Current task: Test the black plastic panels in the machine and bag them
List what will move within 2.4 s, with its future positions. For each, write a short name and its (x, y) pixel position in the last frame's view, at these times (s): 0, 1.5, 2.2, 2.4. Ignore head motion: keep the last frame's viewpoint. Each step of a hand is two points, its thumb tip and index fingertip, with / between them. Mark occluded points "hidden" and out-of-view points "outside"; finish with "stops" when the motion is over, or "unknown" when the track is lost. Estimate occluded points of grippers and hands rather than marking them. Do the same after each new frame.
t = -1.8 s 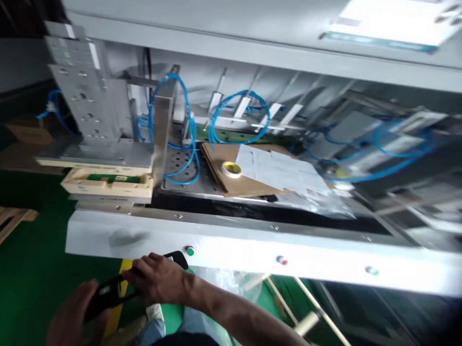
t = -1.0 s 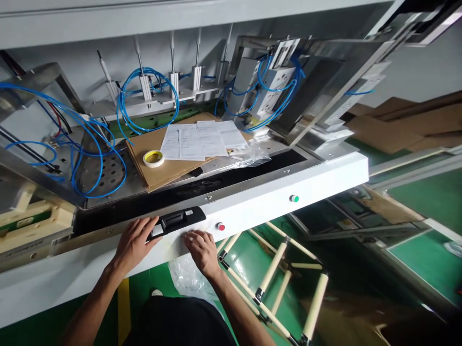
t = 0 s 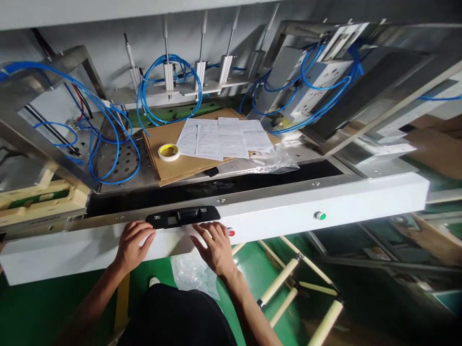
left hand: (151, 234)/(155, 233) (167, 233)/(171, 219) (172, 228)/(172, 212) (171, 226)/(172, 212)
right hand: (196, 232)/(193, 225) (179, 231)/(171, 218) (180, 211)/(179, 210) (182, 215)/(182, 210)

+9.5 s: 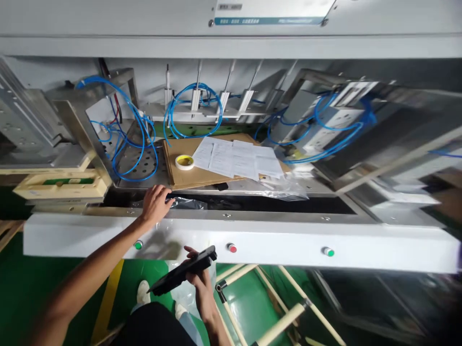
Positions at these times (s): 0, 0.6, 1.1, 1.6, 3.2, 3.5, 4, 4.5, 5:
black plastic panel: (184, 271) (188, 260) (194, 258) (198, 257) hidden hidden (77, 173) (68, 179) (68, 179)
clear plastic sleeve bag: (180, 202) (168, 192) (168, 192) (168, 192) hidden hidden hidden hidden hidden
left hand: (171, 199)/(172, 194) (167, 190)/(163, 181) (163, 214)/(167, 209) (167, 197)/(172, 195) (87, 253)/(91, 245) (67, 226)/(72, 217) (52, 184)/(45, 173) (112, 252)/(112, 241) (137, 253)/(135, 241)
right hand: (189, 273)/(187, 251) (191, 259)/(191, 243) (197, 257)/(196, 244) (202, 256)/(200, 243) unknown

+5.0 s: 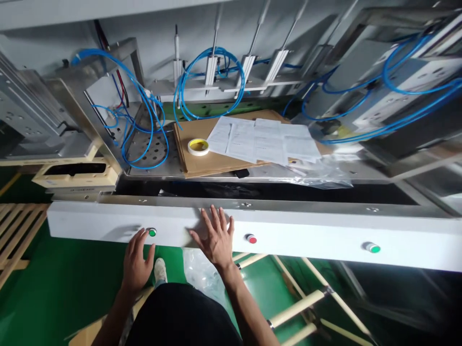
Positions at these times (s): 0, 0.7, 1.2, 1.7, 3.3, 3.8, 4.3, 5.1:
left hand: (151, 243)/(149, 231) (156, 254)/(149, 237) (161, 251)/(155, 236) (167, 246)/(159, 231) outside outside outside outside
right hand: (192, 228)/(201, 208) (241, 237)/(247, 224) unknown

